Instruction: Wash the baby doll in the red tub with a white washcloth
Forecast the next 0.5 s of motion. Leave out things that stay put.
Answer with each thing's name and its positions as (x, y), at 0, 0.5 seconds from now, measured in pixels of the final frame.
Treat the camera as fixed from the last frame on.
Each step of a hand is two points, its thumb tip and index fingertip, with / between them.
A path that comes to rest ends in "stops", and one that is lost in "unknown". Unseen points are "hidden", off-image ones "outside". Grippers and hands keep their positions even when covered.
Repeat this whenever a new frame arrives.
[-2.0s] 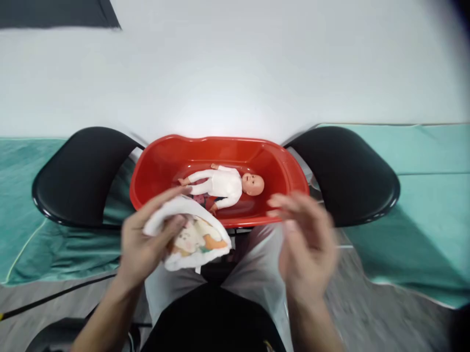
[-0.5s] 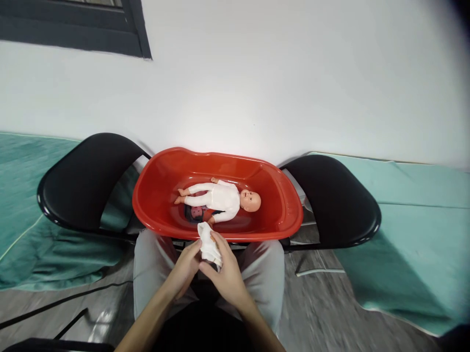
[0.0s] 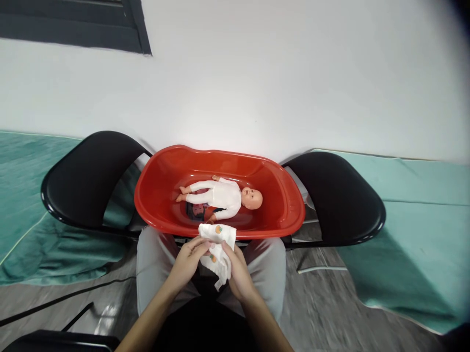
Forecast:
left hand: (212, 242)/(216, 244) (202, 237)/(204, 234)

